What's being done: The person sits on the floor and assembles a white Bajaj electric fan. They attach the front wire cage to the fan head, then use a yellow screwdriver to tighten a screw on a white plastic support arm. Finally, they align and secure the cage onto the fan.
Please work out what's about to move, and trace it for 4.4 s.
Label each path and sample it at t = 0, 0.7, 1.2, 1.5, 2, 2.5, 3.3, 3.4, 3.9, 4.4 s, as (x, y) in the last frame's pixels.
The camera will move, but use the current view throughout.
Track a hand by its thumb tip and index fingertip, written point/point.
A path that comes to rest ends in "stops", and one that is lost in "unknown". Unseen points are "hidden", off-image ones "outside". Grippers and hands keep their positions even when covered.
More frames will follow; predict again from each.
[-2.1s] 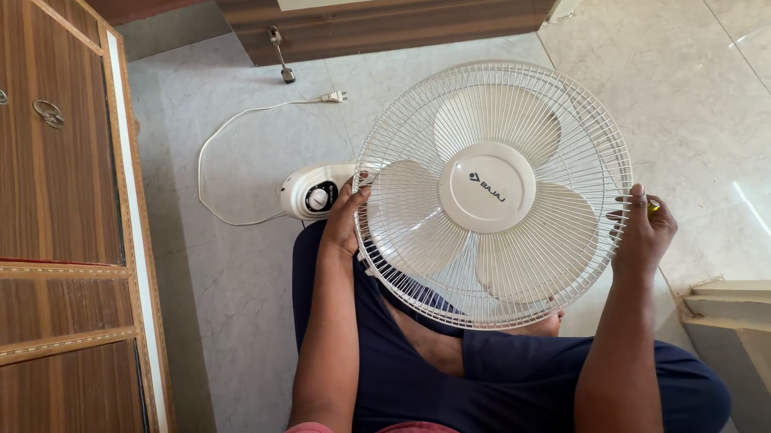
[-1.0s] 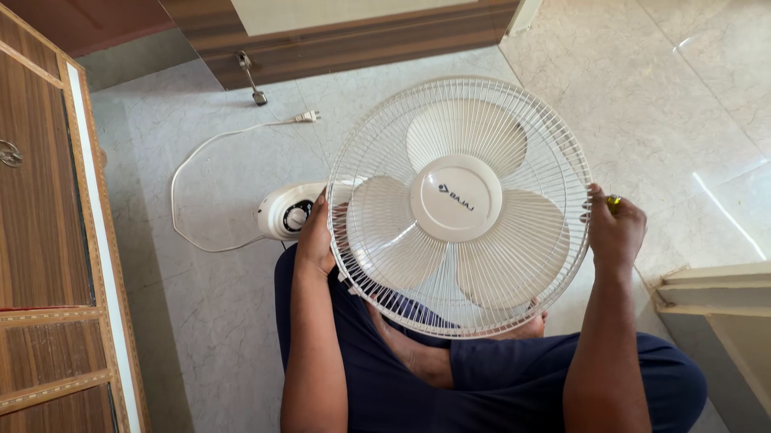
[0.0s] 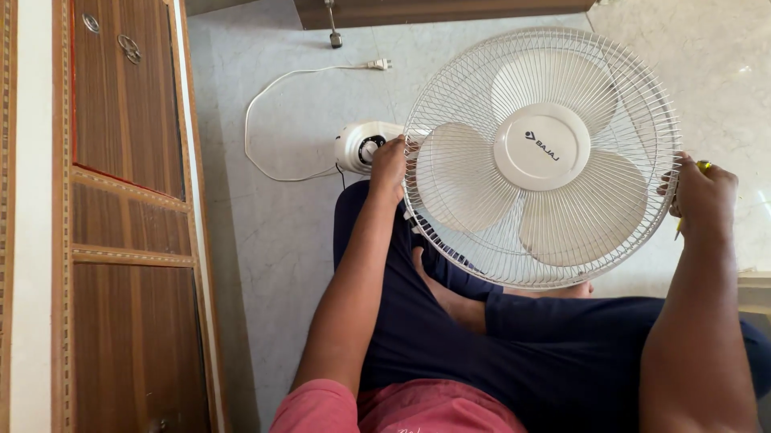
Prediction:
white Bajaj fan with wire cage: (541, 149) (535, 168) (527, 158) (532, 157) (526, 154) (508, 159) (516, 158) (518, 158) (526, 171) (522, 181)
white plastic clamp ring: (542, 159) (526, 182) (519, 174) (527, 173) (520, 172) (509, 174) (522, 170) (527, 167) (536, 176) (532, 181)
yellow screwdriver: (699, 178) (691, 214) (682, 207) (749, 204) (722, 199) hidden hidden hidden (702, 228) (700, 211)
left hand: (401, 138)/(415, 140) (400, 127)/(414, 139) (411, 122)/(412, 135) (411, 125)/(413, 137) (404, 130)/(413, 138) (402, 127)/(410, 135) (404, 137)/(410, 136) (404, 138)/(410, 137) (411, 135)/(407, 136) (411, 141)/(411, 139)
right hand: (684, 160)/(672, 173) (672, 197)/(660, 217) (667, 182)/(655, 202) (726, 176)/(713, 202) (701, 184)/(685, 198) (560, 200)/(561, 203) (659, 177)/(640, 176) (679, 177)/(656, 176) (682, 210)/(667, 224) (685, 189)/(667, 203)

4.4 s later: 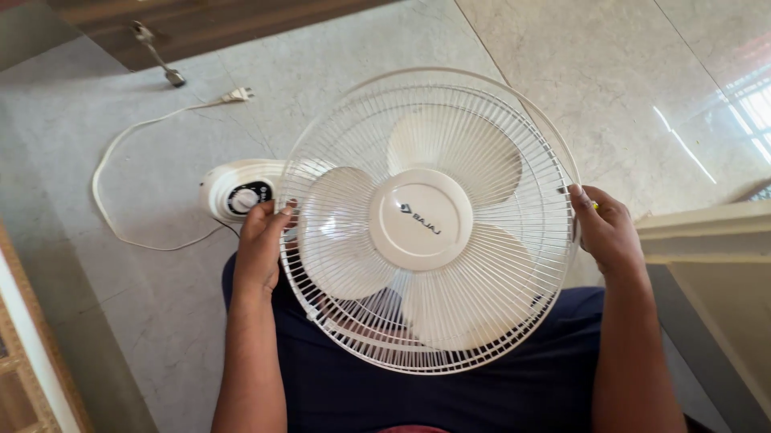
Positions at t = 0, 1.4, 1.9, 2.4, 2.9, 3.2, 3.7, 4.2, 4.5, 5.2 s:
white Bajaj fan with wire cage: (420, 220) (409, 233) (411, 229) (416, 243) (415, 240) (415, 237) (414, 236) (414, 236) (413, 237) (419, 238)
white plastic clamp ring: (430, 216) (420, 202) (426, 209) (424, 211) (427, 209) (427, 206) (421, 207) (422, 205) (422, 205) (430, 205)
yellow screwdriver: (594, 206) (570, 150) (572, 154) (570, 154) (571, 140) (571, 138) (571, 152) (568, 149) (567, 150) (584, 187)
left hand: (287, 211)/(289, 202) (358, 89)/(355, 106) (352, 91)/(350, 99) (346, 97)/(346, 98) (347, 99)/(345, 110) (343, 97)/(341, 103) (345, 94)/(340, 101) (345, 96)/(341, 104) (344, 99)/(341, 106) (298, 148)/(300, 141)
right hand: (576, 188)/(564, 198) (547, 139)/(540, 146) (548, 145)/(539, 148) (549, 143)/(540, 150) (542, 132)/(540, 132) (544, 131)/(542, 132) (544, 142)/(543, 150) (541, 135)/(542, 146) (539, 137)/(540, 150) (563, 173)/(561, 176)

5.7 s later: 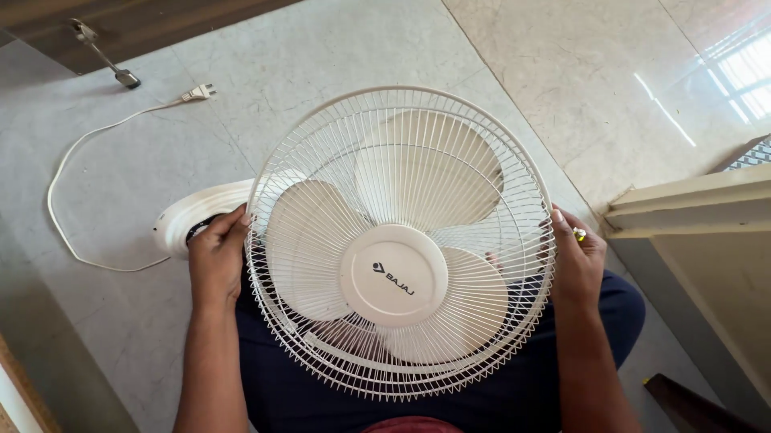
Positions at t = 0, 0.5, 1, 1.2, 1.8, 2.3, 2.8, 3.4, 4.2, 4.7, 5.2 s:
white Bajaj fan with wire cage: (394, 268) (397, 265) (395, 251) (394, 254) (405, 234) (412, 211) (410, 222) (403, 239) stops
white plastic clamp ring: (401, 231) (404, 229) (401, 235) (400, 236) (410, 231) (413, 211) (413, 215) (402, 224) (319, 292) (265, 352) (315, 346)
yellow screwdriver: (578, 235) (581, 259) (576, 234) (578, 234) (582, 210) (584, 183) (581, 205) (541, 291) outside (374, 430) (432, 411)
left hand: (249, 219)/(248, 207) (244, 236)/(248, 225) (240, 236)/(246, 226) (239, 240)/(246, 230) (244, 242)/(251, 231) (244, 250)/(248, 231) (246, 256)/(253, 234) (287, 352)/(293, 332) (248, 375)/(265, 351) (260, 373)/(277, 339) (312, 366)/(326, 323)
right hand: (558, 218)/(550, 207) (565, 238)/(554, 223) (557, 214)/(549, 206) (558, 217)/(550, 211) (561, 198)/(552, 193) (564, 177)/(565, 171) (561, 192)/(547, 179) (556, 214)/(536, 200) outside (371, 429)/(372, 415) (432, 418)/(443, 409)

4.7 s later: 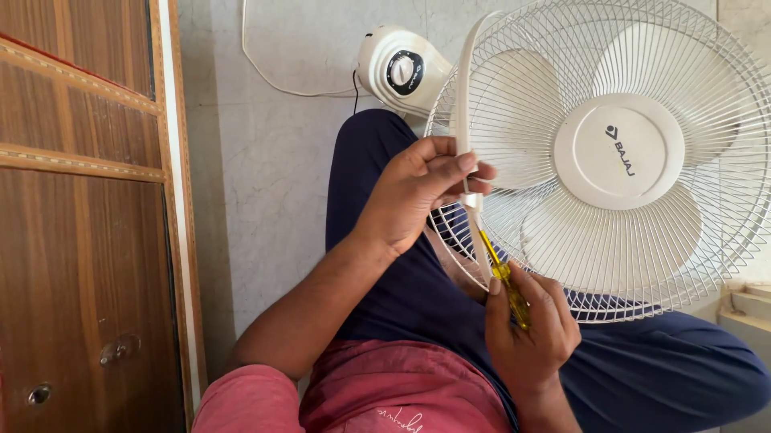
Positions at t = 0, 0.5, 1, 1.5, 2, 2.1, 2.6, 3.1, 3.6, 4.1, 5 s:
white plastic clamp ring: (467, 150) (561, 145) (610, 141) (622, 143) (689, 109) (696, 107) (708, 91) (688, 161) (648, 140) outside outside
yellow screwdriver: (504, 277) (588, 282) (623, 279) (643, 276) (717, 269) (717, 260) (743, 251) outside outside outside hidden
left hand: (465, 158)/(470, 153) (575, 145)/(564, 142) (634, 138)/(617, 135) (651, 134)/(626, 132) (749, 83)/(697, 92) (755, 82)/(701, 93) (747, 71)/(708, 83) (737, 240)/(737, 217) (691, 321)/(700, 283) outside outside
right hand: (498, 276)/(514, 261) (584, 289)/(604, 285) (619, 281)/(643, 281) (653, 283)/(655, 275) (737, 282)/(749, 263) (738, 278)/(748, 255) (763, 264)/outside outside outside outside outside

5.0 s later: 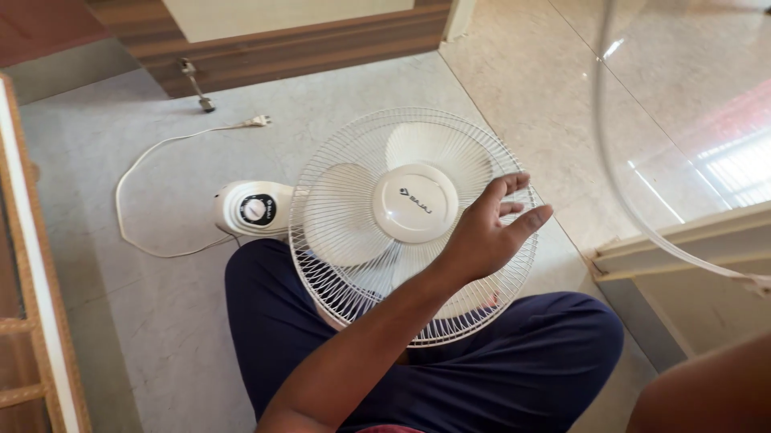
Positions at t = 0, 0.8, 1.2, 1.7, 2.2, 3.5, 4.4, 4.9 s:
white plastic clamp ring: (687, 150) (483, 173) (461, 202) (459, 172) (398, 213) (421, 186) (403, 208) (385, 207)
yellow screwdriver: hidden (563, 274) (582, 257) (547, 243) (585, 326) (440, 232) (458, 251) (453, 266)
left hand: (548, 209)/(522, 176) (305, 186)/(293, 141) (258, 189)/(284, 162) (307, 219)/(329, 222) (324, 182)/(346, 201) (324, 151)/(359, 161) (351, 178)/(388, 199) (366, 199)/(398, 215)
right hand: (759, 153)/(737, 156) (594, 285)/(566, 297) (635, 274)/(589, 291) (597, 257)/(550, 269) (580, 308)/(584, 316) (437, 243)/(431, 222) (455, 258)/(446, 241) (452, 271)/(458, 264)

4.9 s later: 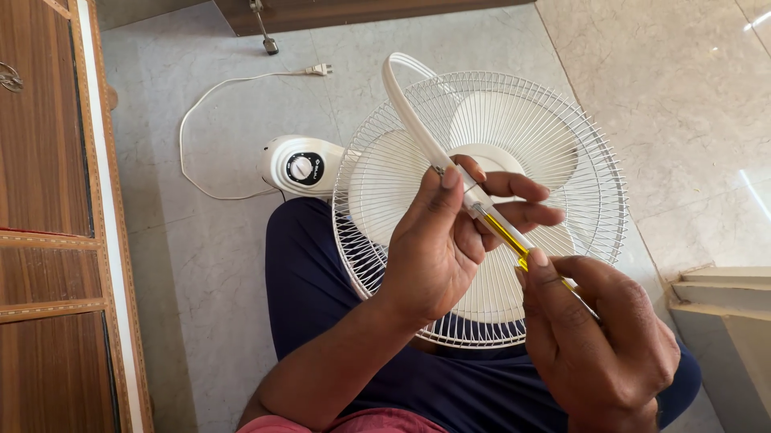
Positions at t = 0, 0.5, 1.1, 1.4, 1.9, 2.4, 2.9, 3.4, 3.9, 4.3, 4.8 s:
white plastic clamp ring: (464, 180) (455, 183) (460, 185) (459, 184) (461, 184) (460, 181) (461, 182) (462, 184) (465, 187) (481, 197) (563, 173)
yellow screwdriver: (530, 260) (527, 276) (521, 279) (523, 279) (524, 276) (523, 276) (521, 277) (520, 278) (521, 280) (689, 327) (708, 266)
left hand: (443, 168)/(478, 191) (456, 191)/(485, 206) (446, 191)/(482, 219) (444, 197)/(485, 213) (431, 198)/(491, 211) (448, 193)/(505, 215) (442, 194)/(511, 223) (443, 195)/(518, 216) (436, 194)/(518, 218) (428, 174)/(458, 215) (432, 178)/(431, 228)
right hand: (527, 265)/(539, 259) (510, 280)/(540, 257) (508, 280)/(533, 267) (510, 280)/(536, 272) (512, 277)/(539, 273) (512, 277)/(538, 275) (511, 277)/(533, 269) (507, 278)/(532, 270) (505, 278)/(531, 272) (634, 288)/(638, 312) (685, 250)/(680, 243)

